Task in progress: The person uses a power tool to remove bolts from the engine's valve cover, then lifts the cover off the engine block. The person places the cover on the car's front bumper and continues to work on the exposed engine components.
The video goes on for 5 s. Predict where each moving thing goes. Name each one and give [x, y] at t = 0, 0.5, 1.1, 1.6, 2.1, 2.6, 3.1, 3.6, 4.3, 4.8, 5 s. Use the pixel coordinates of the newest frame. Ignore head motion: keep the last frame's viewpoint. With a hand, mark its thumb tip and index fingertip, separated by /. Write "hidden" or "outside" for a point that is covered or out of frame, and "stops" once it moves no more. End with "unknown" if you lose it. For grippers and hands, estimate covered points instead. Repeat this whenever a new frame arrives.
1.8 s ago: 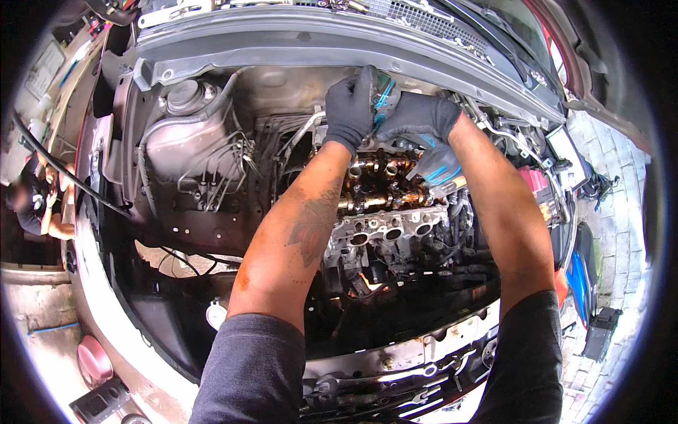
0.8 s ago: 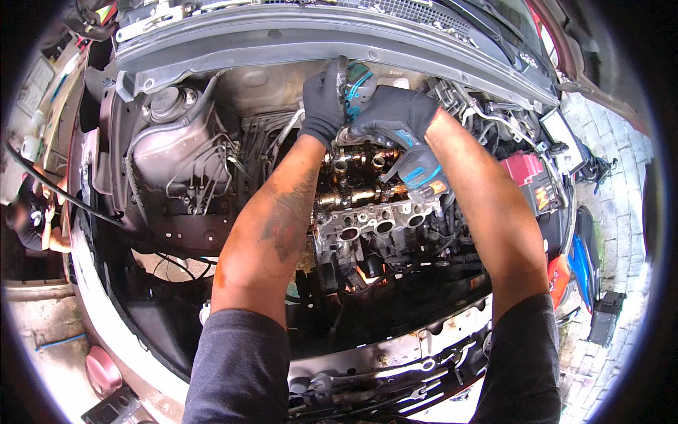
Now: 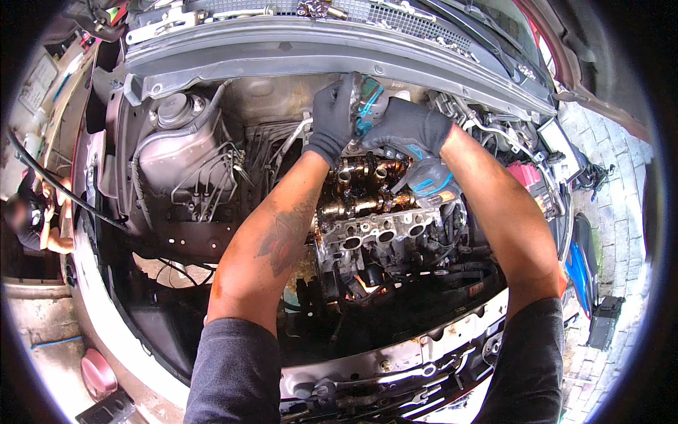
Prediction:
teal cordless impact wrench: [395, 132] [420, 140] [431, 142] [431, 144] [433, 145] [437, 142] [440, 144] [444, 143] [432, 139] stops
left hand: [355, 81]/[356, 88] [385, 93]/[388, 85] [400, 92]/[403, 97] [398, 85]/[394, 99] [403, 82]/[397, 102] [406, 83]/[402, 101] [412, 89]/[412, 101] [414, 86]/[416, 95] [398, 97]/[403, 93] [398, 97]/[397, 102] [400, 98]/[398, 101]
right hand: [366, 144]/[365, 136] [392, 146]/[388, 133] [406, 150]/[403, 143] [401, 145]/[404, 144] [405, 146]/[408, 144] [410, 149]/[410, 139] [414, 149]/[409, 128] [417, 151]/[408, 130] [407, 143]/[400, 118] [403, 142]/[398, 128] [404, 143]/[399, 127]

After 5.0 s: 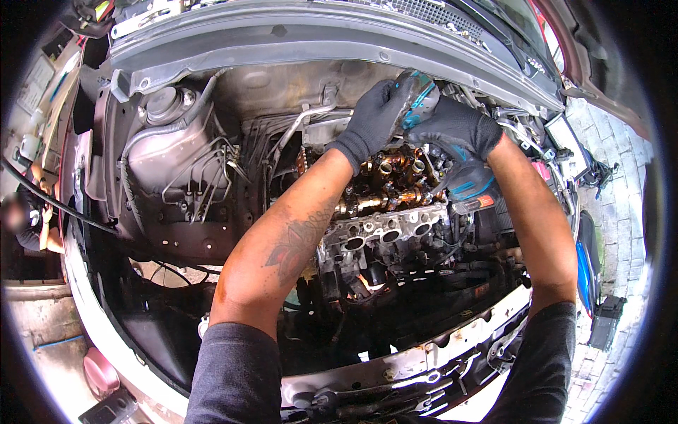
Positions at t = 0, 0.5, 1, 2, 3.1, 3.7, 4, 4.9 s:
teal cordless impact wrench: [439, 131] [435, 131] [434, 129] [431, 135] [430, 134] [426, 126] [414, 105] [394, 101]
left hand: [407, 88]/[404, 92] [408, 94]/[398, 95] [405, 83]/[403, 77] [398, 84]/[404, 79] [390, 75]/[405, 80] [403, 105]/[404, 95] [399, 86]/[388, 78] [386, 34]/[397, 6]
right hand: [411, 136]/[405, 119] [409, 141]/[400, 117] [405, 139]/[405, 134] [401, 135]/[405, 134] [398, 138]/[399, 131] [411, 149]/[405, 127] [409, 123]/[402, 100] [404, 132]/[408, 118]

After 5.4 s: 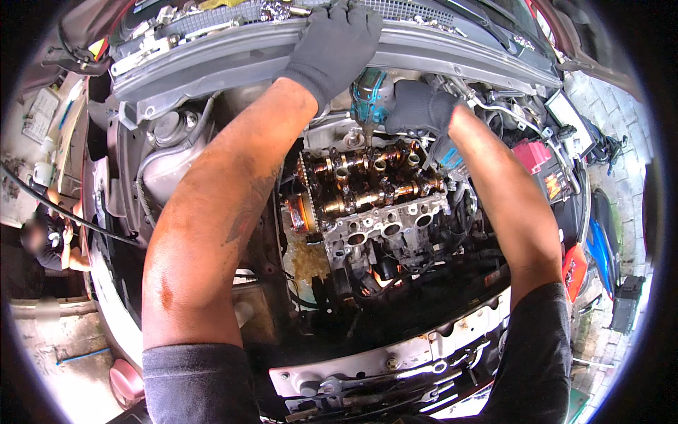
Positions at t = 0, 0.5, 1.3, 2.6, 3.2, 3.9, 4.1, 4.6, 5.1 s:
teal cordless impact wrench: [397, 112] [480, 143] outside outside [513, 306] [466, 137] [470, 133] [461, 115] [464, 130]
metal socket bit: [368, 136] [392, 126] hidden hidden hidden [411, 140] [414, 141] [411, 143] [408, 144]
left hand: [362, 35]/[366, 11] [346, 58]/[361, 17] outside outside/[369, 416] [427, 314]/[424, 274] [365, 59]/[388, 15] [379, 53]/[397, 16] [394, 44]/[401, 14] [393, 43]/[395, 13]
right hand: [393, 133]/[397, 118] [461, 156]/[459, 119] outside outside [495, 339]/[511, 289] [442, 140]/[435, 115] [448, 139]/[439, 108] [444, 129]/[425, 103] [448, 133]/[440, 128]

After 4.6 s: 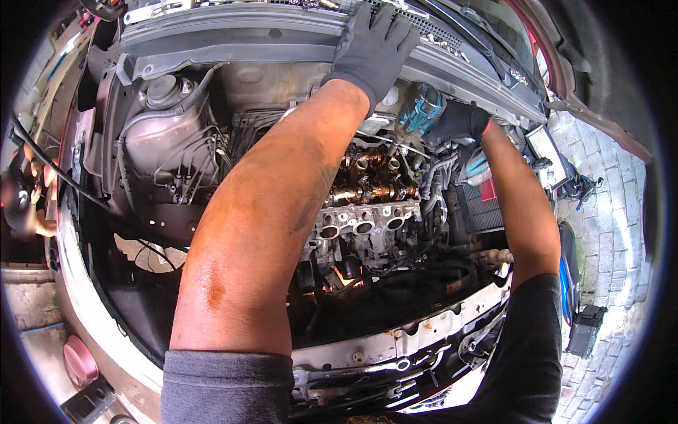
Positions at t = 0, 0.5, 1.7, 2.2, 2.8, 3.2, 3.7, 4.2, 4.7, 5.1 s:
teal cordless impact wrench: [443, 129] [442, 144] [445, 145] [451, 149] [448, 145] [443, 142] [439, 140] [435, 130] [449, 139] [532, 328]
metal socket bit: [390, 148] [387, 149] [392, 145] [397, 146] [392, 134] [389, 136] [387, 137] [382, 139] [418, 183] [470, 263]
left hand: [398, 54]/[412, 28] [397, 52]/[407, 26] [384, 58]/[409, 30] [382, 60]/[412, 32] [384, 59]/[410, 31] [385, 55]/[409, 31] [386, 55]/[411, 31] [394, 61]/[405, 33] [387, 69]/[408, 31] [381, 169]/[415, 103]
right hand: [425, 140]/[411, 113] [427, 144]/[420, 138] [428, 147]/[422, 130] [431, 148]/[425, 125] [427, 141]/[423, 117] [420, 143]/[417, 121] [416, 140]/[408, 115] [416, 142]/[403, 109] [432, 150]/[428, 117] [507, 318]/[527, 283]

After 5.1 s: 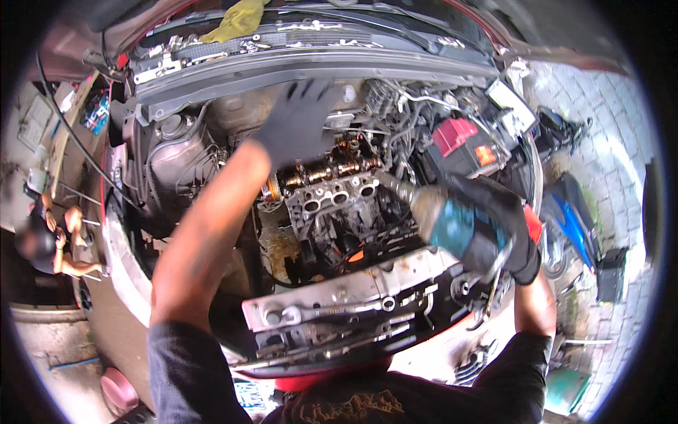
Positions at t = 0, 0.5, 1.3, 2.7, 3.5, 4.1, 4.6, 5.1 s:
teal cordless impact wrench: [471, 228] [397, 414] outside [487, 273] [495, 280] stops
metal socket bit: [390, 182] [266, 409] [271, 374] [272, 388] hidden hidden [223, 375] [239, 396]
left hand: [322, 140]/[332, 90] [338, 399]/[339, 392] [293, 365]/[287, 363] [286, 381]/[269, 385] [367, 376]/[363, 369] [379, 419]/[367, 413] [239, 368]/[245, 367] [249, 387]/[259, 386]
right hand: [453, 230]/[448, 187] [390, 409]/[374, 418] outside [492, 271]/[487, 255] [361, 390]/[369, 381] outside/[395, 420] [431, 394]/[441, 381] [304, 342]/[311, 319]

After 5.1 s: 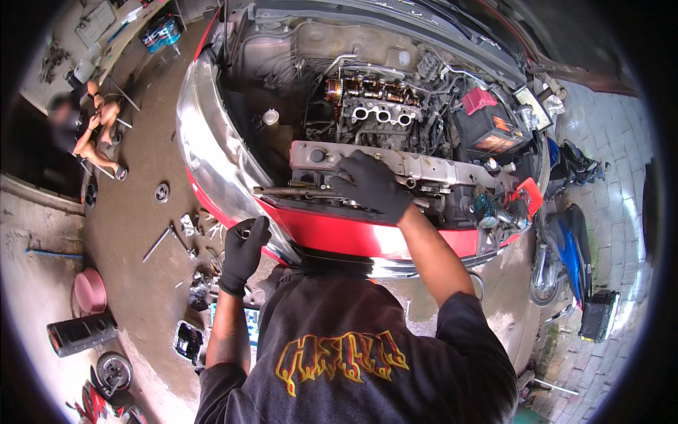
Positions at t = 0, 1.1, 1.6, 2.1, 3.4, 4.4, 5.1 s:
metal socket bit: [246, 234] hidden [321, 192] hidden hidden hidden hidden
steel ratchet wrench: hidden [381, 212] [455, 211] [364, 260] [392, 145] [385, 72] [386, 69]
left hand: [264, 221]/[271, 230] [333, 197]/[333, 187] [335, 194]/[333, 179] [360, 261]/[354, 248] [386, 146]/[386, 137] [384, 64]/[387, 67] [384, 62]/[387, 65]
right hand: [336, 184]/[345, 172] [396, 221]/[405, 204] [459, 221]/[444, 221] [368, 263]/[364, 252] [394, 140]/[394, 140] [387, 72]/[386, 70] [395, 79]/[389, 68]

